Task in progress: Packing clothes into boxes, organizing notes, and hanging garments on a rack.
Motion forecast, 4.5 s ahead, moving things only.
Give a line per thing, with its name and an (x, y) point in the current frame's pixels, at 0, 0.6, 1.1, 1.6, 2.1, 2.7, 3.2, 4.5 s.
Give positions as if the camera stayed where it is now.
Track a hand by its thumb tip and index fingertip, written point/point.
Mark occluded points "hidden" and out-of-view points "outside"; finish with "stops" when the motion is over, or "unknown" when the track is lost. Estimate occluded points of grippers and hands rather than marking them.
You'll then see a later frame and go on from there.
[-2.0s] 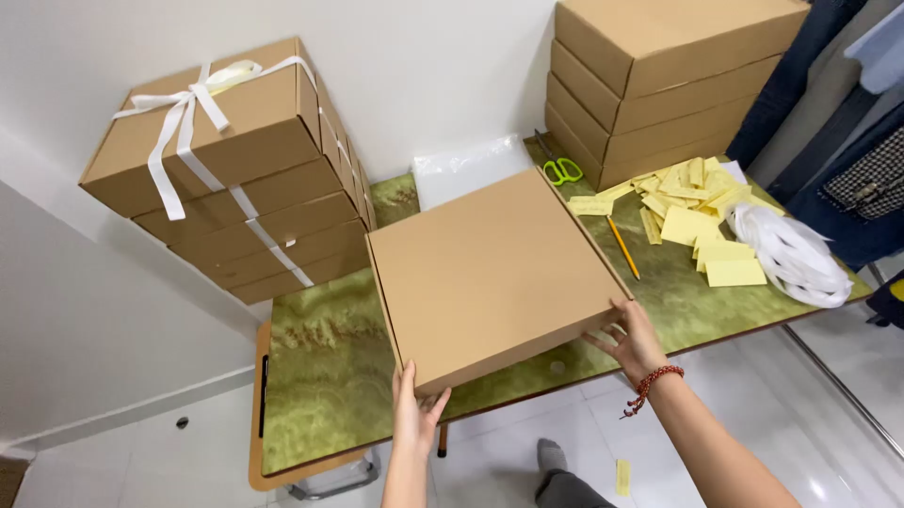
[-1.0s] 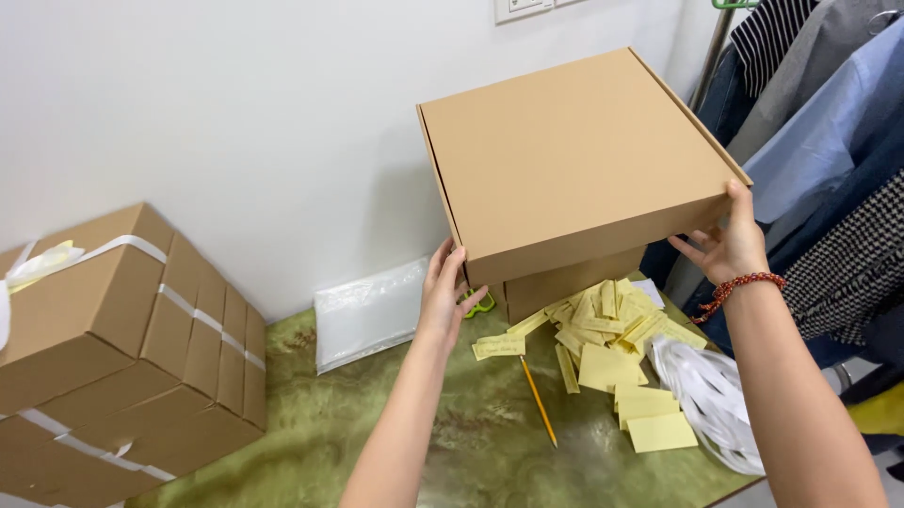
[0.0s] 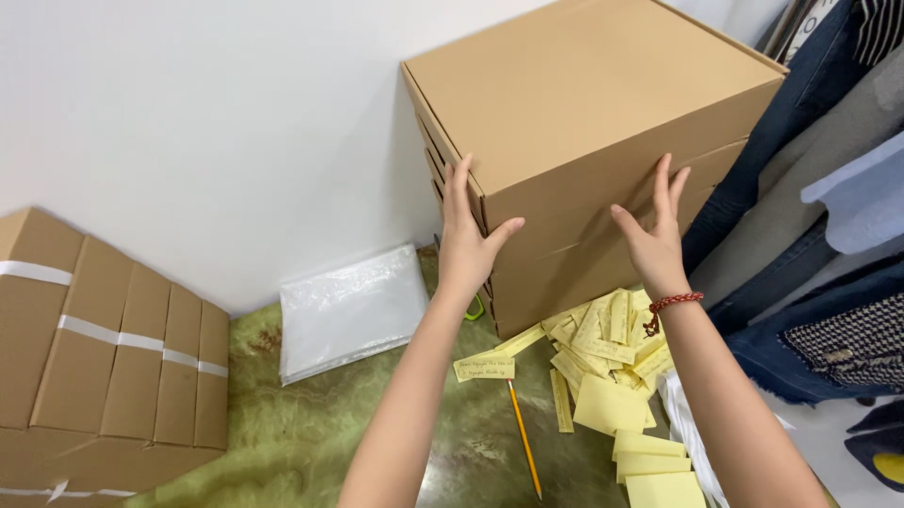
cardboard gift box: (25, 310) (25, 310) (25, 310) (25, 310) (25, 310) (25, 310) (25, 310) outside
white ribbon: (31, 271) (31, 271) (31, 271) (31, 271) (31, 271) (31, 271) (31, 271) outside
left hand: (520, 215)/(465, 151) (507, 272)/(450, 221) (384, 503)/(356, 480) outside outside outside outside outside
right hand: (613, 207)/(664, 151) (574, 275)/(620, 236) (480, 382)/(501, 343) outside outside outside outside/(51, 458) outside

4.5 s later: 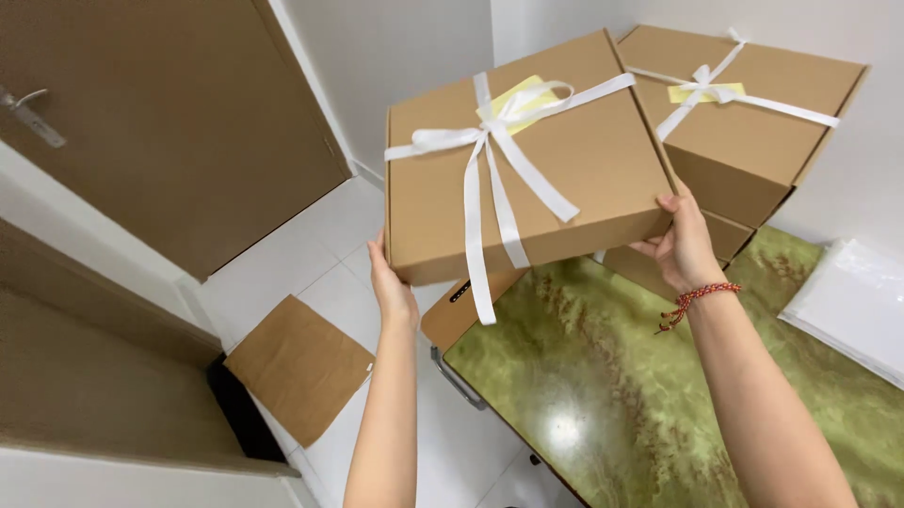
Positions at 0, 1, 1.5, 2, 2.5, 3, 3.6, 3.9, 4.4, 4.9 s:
cardboard gift box: (523, 162) (586, 359) (633, 370) (644, 366) (641, 349) stops
white ribbon: (490, 130) (573, 330) (641, 341) (647, 341) (646, 337) (646, 336) (643, 313) stops
yellow paper note: (518, 104) (605, 318) (679, 333) (682, 330) (673, 332) (686, 331) (821, 402) outside outside outside
left hand: (367, 236)/(386, 223) (494, 339)/(470, 331) (544, 329)/(522, 295) (604, 337)/(602, 310) (588, 310)/(586, 310) (588, 310)/(586, 309) (757, 379)/(753, 350) (836, 474)/(843, 424) outside outside
right hand: (661, 194)/(664, 168) (709, 470)/(704, 449) (750, 480)/(757, 475) (743, 324)/(742, 313) (686, 337)/(705, 333) (705, 326)/(717, 326) (866, 410)/(867, 414) outside outside outside

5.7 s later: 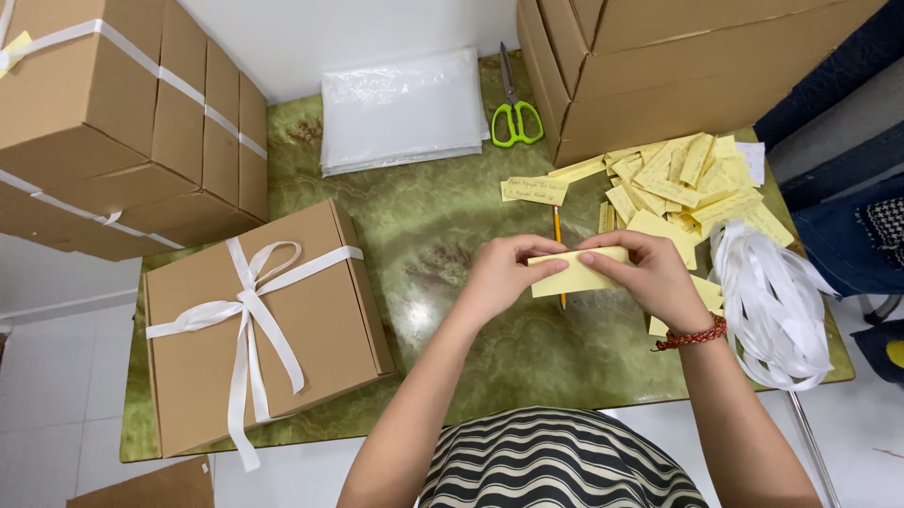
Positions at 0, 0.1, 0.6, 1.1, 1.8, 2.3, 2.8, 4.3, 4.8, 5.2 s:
white ribbon: (249, 301) (249, 301) (249, 301) (249, 301) (249, 301) (249, 301) (249, 301) (249, 301) (291, 276) (272, 296)
yellow paper note: (576, 272) (580, 273) (579, 282) (575, 293) (565, 283) (563, 278) (560, 297) hidden hidden hidden
left hand: (563, 271)/(560, 251) (561, 270)/(559, 253) (558, 272)/(556, 259) (558, 277)/(559, 268) (549, 264)/(548, 257) (544, 259)/(538, 252) (536, 279)/(528, 274) (343, 315)/(346, 316) (295, 368)/(281, 363) (212, 412)/(214, 412)
right hand: (590, 265)/(586, 248) (593, 265)/(589, 249) (591, 272)/(589, 259) (578, 281)/(575, 270) (586, 275)/(584, 267) (590, 270)/(591, 265) (595, 286)/(596, 284) (476, 306)/(473, 309) (329, 379)/(313, 357) (323, 375)/(322, 345)

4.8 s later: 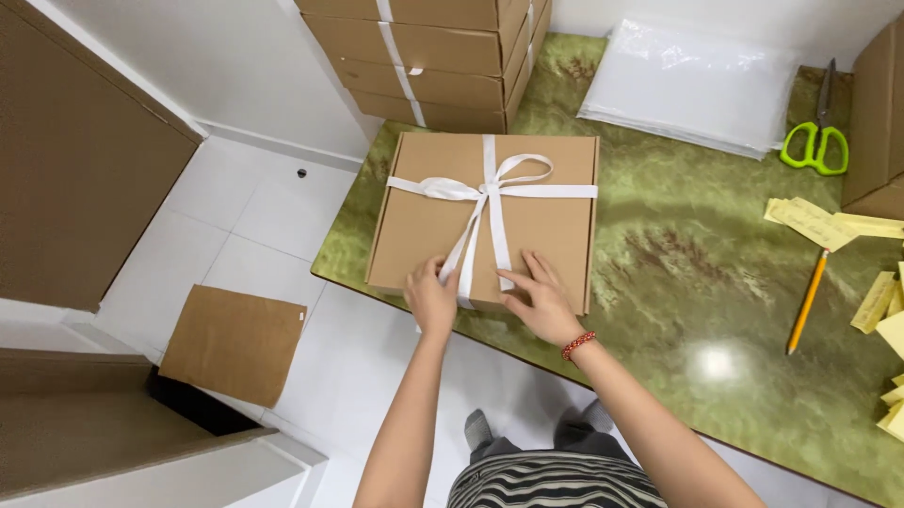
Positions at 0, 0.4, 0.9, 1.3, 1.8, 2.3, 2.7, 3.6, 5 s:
white ribbon: (489, 189) (453, 206) (434, 227) (437, 222) (447, 218) (457, 204) (413, 217) (389, 246) (496, 210)
left hand: (457, 273)/(445, 262) (377, 273)/(379, 274) (292, 272)/(297, 271) (272, 278)/(274, 279) (311, 264)/(309, 256) (394, 277)/(397, 269) (431, 281)/(442, 274) (398, 283)/(419, 280) (482, 187)/(481, 183)
right hand: (505, 298)/(496, 271) (492, 292)/(499, 265) (617, 312)/(629, 287) (679, 334)/(726, 321) (553, 289)/(569, 255) (444, 297)/(457, 266) (415, 347)/(409, 351) (420, 357)/(419, 380) (607, 236)/(620, 217)

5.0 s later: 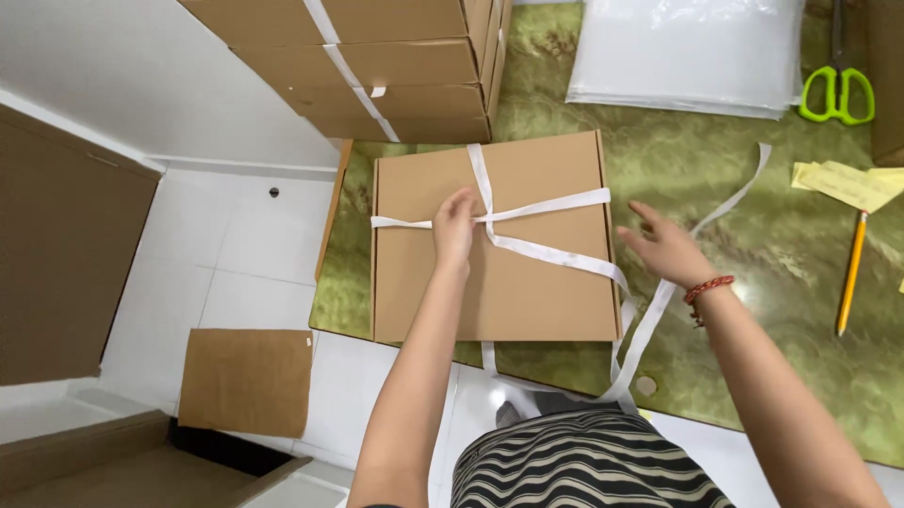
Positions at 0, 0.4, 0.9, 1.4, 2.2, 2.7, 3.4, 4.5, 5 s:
cardboard gift box: (494, 240) (490, 241) (486, 241) (482, 237) (469, 238) (493, 265) (592, 318) (646, 214) (528, 226)
white ribbon: (490, 222) (531, 205) (434, 209) (362, 205) (469, 190) (461, 188) (435, 213) (424, 264) (390, 326)
left hand: (470, 198)/(468, 191) (507, 167)/(512, 176) (292, 160)/(295, 145) (266, 252)/(247, 250) (390, 282)/(386, 280) (417, 265)/(397, 240) (456, 244)/(443, 221) (441, 266)/(428, 251) (355, 366)/(353, 366)
right hand: (619, 234)/(629, 208) (585, 224)/(596, 204) (585, 219)/(592, 207) (585, 218)/(596, 217) (561, 293)/(586, 307) (594, 283)/(598, 288) (746, 313)/(730, 303) (786, 253)/(752, 262) (603, 276)/(609, 267)

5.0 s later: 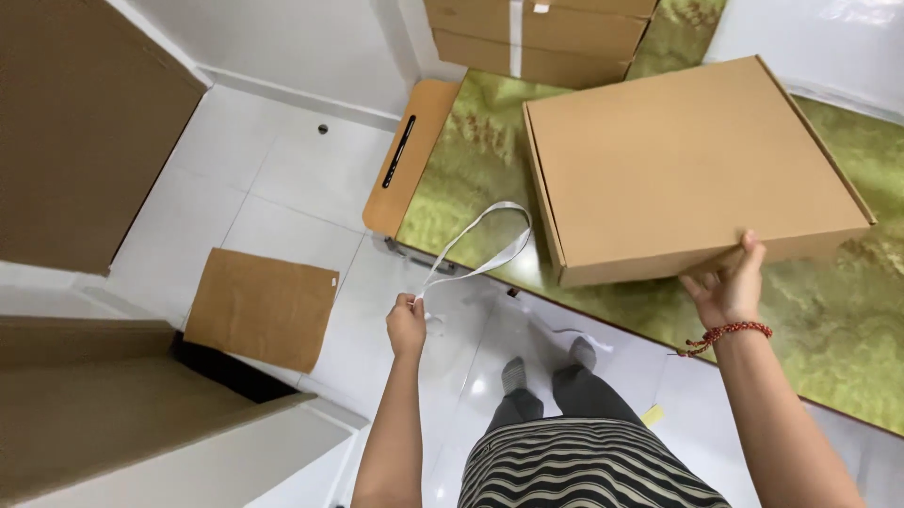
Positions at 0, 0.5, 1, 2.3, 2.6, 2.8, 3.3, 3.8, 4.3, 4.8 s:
cardboard gift box: (692, 169) (608, 197) (551, 410) stops
white ribbon: (459, 268) (425, 307) (399, 410) (320, 409) outside outside outside (193, 479) (193, 487) outside
left hand: (419, 301)/(415, 302) (404, 349)/(401, 346) (393, 451)/(392, 455) (311, 478)/(317, 480) (323, 494)/(264, 449) outside outside outside outside outside/(244, 489)
right hand: (753, 235)/(731, 236) (626, 269)/(617, 286) (463, 362)/(450, 369) unknown

